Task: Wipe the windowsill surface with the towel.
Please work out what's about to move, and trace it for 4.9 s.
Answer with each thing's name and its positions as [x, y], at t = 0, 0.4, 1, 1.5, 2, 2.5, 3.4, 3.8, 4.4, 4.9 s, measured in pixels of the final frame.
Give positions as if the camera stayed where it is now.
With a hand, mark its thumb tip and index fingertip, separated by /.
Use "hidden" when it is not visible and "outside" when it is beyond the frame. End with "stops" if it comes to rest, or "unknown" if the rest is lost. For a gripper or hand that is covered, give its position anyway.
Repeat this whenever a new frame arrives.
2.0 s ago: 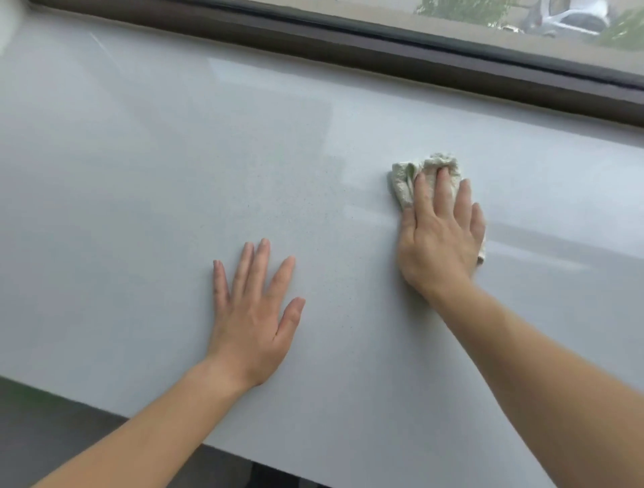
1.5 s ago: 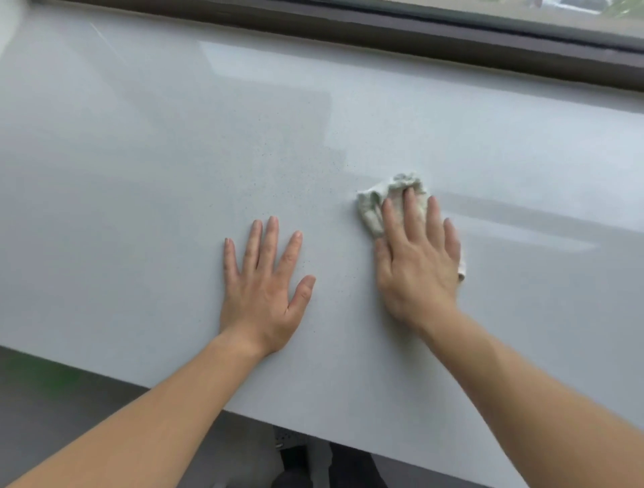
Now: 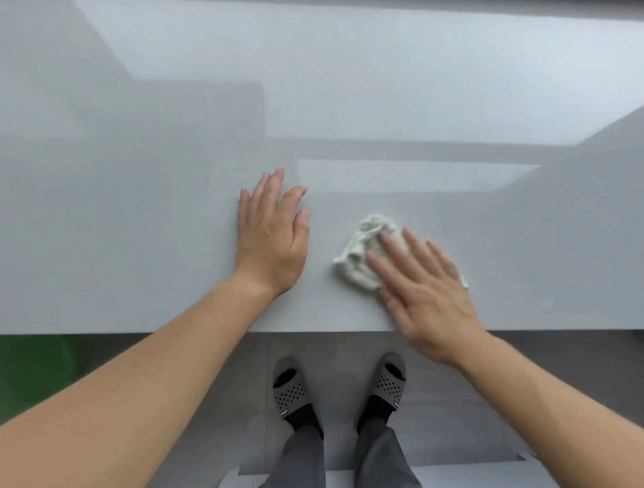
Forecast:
pale green towel: [387, 260] [407, 241] [450, 104] [432, 63] [386, 38] [380, 6] [466, 58] [457, 107] [500, 91] [506, 139]
left hand: [299, 212]/[300, 187] [323, 201]/[311, 167] [329, 204]/[312, 168] [337, 118]/[317, 91] [344, 94]/[319, 60] [343, 97]/[318, 65] [346, 93]/[320, 61] [389, 155]/[361, 136] [390, 203]/[363, 165] [395, 194]/[367, 160]
right hand: [382, 286]/[372, 247] [403, 269]/[387, 234] [438, 116]/[438, 86] [414, 73]/[415, 45] [376, 52]/[372, 23] [375, 21]/outside [459, 74]/[448, 51] [457, 127]/[439, 101] [490, 106]/[486, 77] [489, 154]/[490, 120]

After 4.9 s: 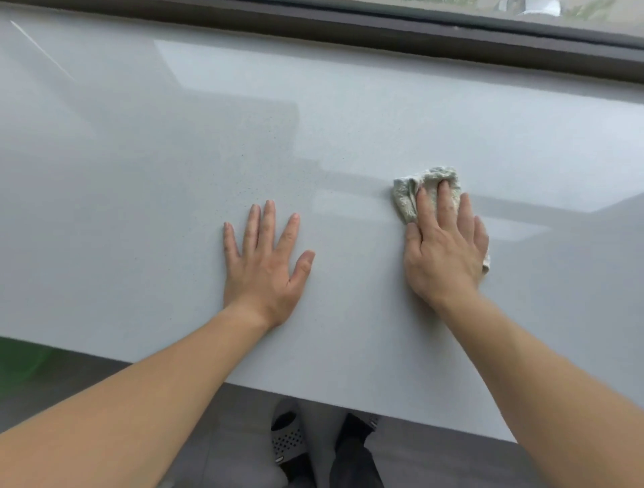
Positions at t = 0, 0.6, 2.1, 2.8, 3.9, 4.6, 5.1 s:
pale green towel: [436, 211] [346, 344] [488, 192] [442, 157] [536, 94] [512, 193] [522, 253]
left hand: [305, 251]/[291, 212] [288, 276]/[293, 245] [371, 266]/[354, 225] [381, 163]/[367, 137] [387, 166]/[371, 133] [385, 166]/[369, 134] [456, 303]/[436, 261]
right hand: [416, 224]/[424, 189] [331, 377]/[327, 332] [474, 207]/[473, 175] [432, 183]/[422, 153] [525, 108]/[524, 86] [499, 216]/[490, 183] [517, 283]/[500, 248]

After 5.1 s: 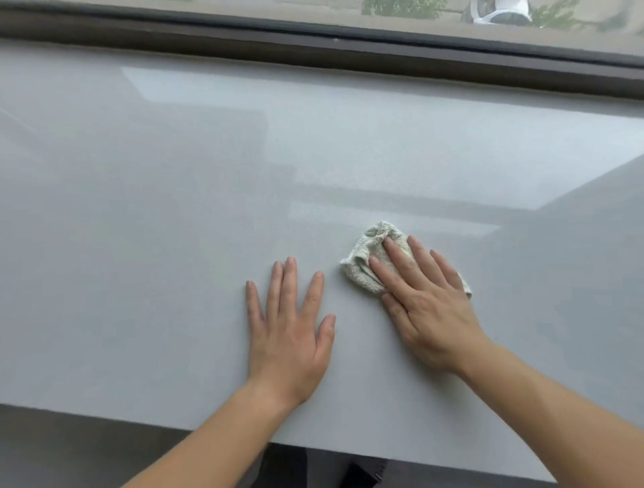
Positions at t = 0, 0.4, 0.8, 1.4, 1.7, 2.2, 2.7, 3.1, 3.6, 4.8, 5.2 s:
pale green towel: [392, 265] [396, 313] [395, 359] [459, 384] [467, 365] [456, 267] [448, 227] [451, 176] [427, 109] [561, 154] [558, 185]
left hand: [327, 318]/[314, 276] [326, 316]/[314, 272] [332, 318]/[315, 271] [333, 309]/[318, 271] [390, 282]/[376, 242] [396, 283]/[368, 237] [396, 284]/[369, 239] [399, 197]/[375, 163] [404, 197]/[381, 162] [423, 203]/[401, 182] [470, 298]/[444, 259]
right hand: [387, 295]/[375, 259] [388, 349]/[379, 304] [382, 392]/[378, 343] [456, 417]/[443, 366] [452, 395]/[450, 348] [449, 299]/[434, 263] [450, 253]/[429, 222] [449, 201]/[433, 173] [418, 128]/[409, 106] [556, 166]/[546, 140] [554, 204]/[539, 175]

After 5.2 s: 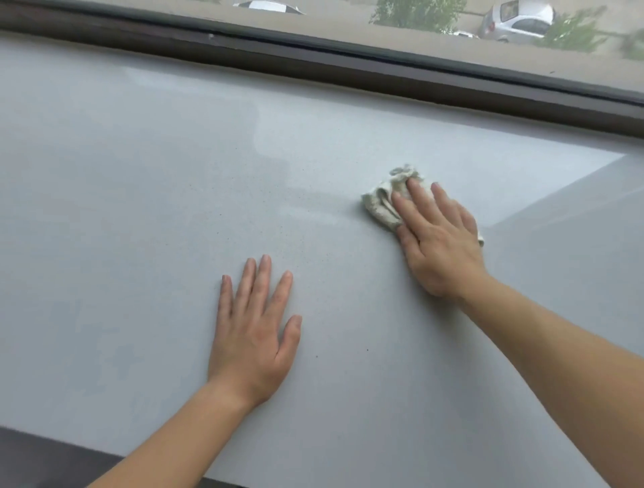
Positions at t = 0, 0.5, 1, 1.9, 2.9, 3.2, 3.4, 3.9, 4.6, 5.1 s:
pale green towel: [411, 204] [422, 237] [416, 272] [434, 358] [426, 285] [467, 222] [430, 253] [440, 192] [394, 138] [496, 174]
left hand: [293, 315]/[285, 272] [295, 305]/[283, 261] [287, 297]/[277, 251] [261, 364]/[263, 320] [327, 338]/[317, 290] [329, 323]/[316, 292] [356, 254]/[340, 221] [374, 237]/[357, 199] [377, 250]/[359, 212] [376, 250]/[360, 211]
right hand: [403, 224]/[397, 192] [408, 257]/[408, 224] [400, 287]/[408, 251] [416, 377]/[429, 331] [410, 312]/[408, 270] [454, 238]/[457, 204] [420, 284]/[407, 249] [436, 211]/[425, 181] [383, 158]/[374, 133] [480, 186]/[484, 159]

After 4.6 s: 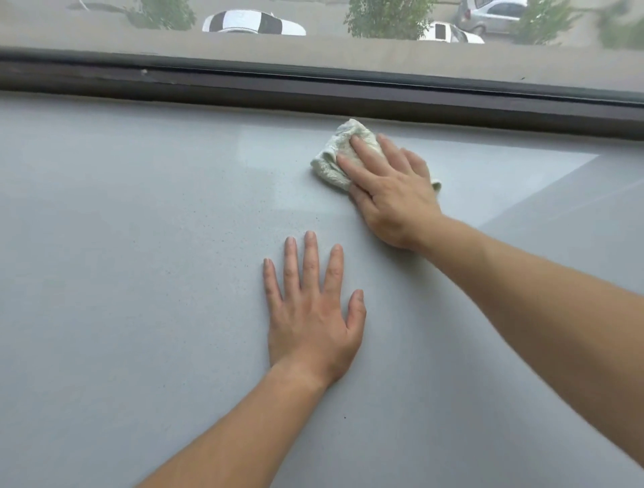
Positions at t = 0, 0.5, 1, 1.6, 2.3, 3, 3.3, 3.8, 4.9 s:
pale green towel: [360, 161] [480, 192] [476, 225] [522, 253] [479, 399] [491, 461] [528, 459] [623, 481] [545, 370]
left hand: [353, 293]/[330, 248] [352, 293]/[330, 247] [353, 288]/[328, 241] [404, 418]/[381, 363] [407, 420]/[382, 359] outside/[375, 418] outside/[380, 420] [474, 443]/[454, 385] [475, 435]/[444, 379]
right hand: [350, 185]/[338, 156] [464, 207]/[465, 175] [471, 247]/[462, 214] [508, 270]/[505, 234] [477, 440]/[459, 390] outside/[472, 429] [513, 487]/[508, 426] outside/[607, 449] [545, 410]/[517, 362]

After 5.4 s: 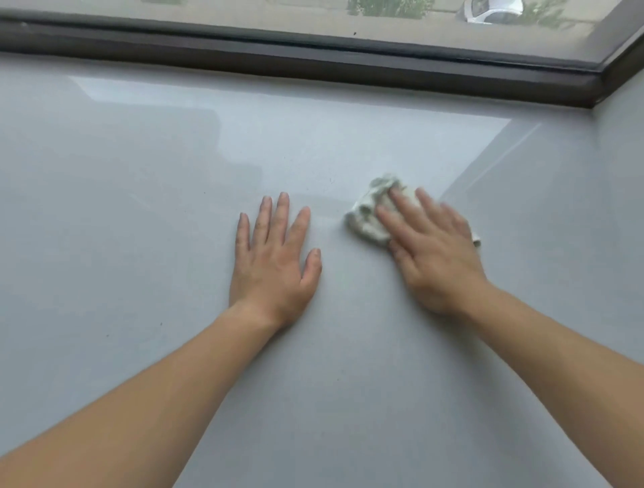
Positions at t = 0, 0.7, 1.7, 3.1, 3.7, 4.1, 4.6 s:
pale green towel: [397, 216] [365, 137] [494, 124] [470, 304] [446, 468] [528, 437] [497, 167]
left hand: [313, 250]/[302, 206] [329, 207]/[310, 171] [333, 212]/[314, 170] [376, 358]/[358, 300] [383, 382]/[376, 320] [390, 330]/[382, 285] [442, 252]/[427, 206]
right hand: [395, 239]/[381, 204] [356, 160]/[352, 129] [482, 133]/[491, 111] [454, 336]/[455, 290] outside/[429, 459] [518, 478]/[505, 419] [484, 182]/[483, 153]

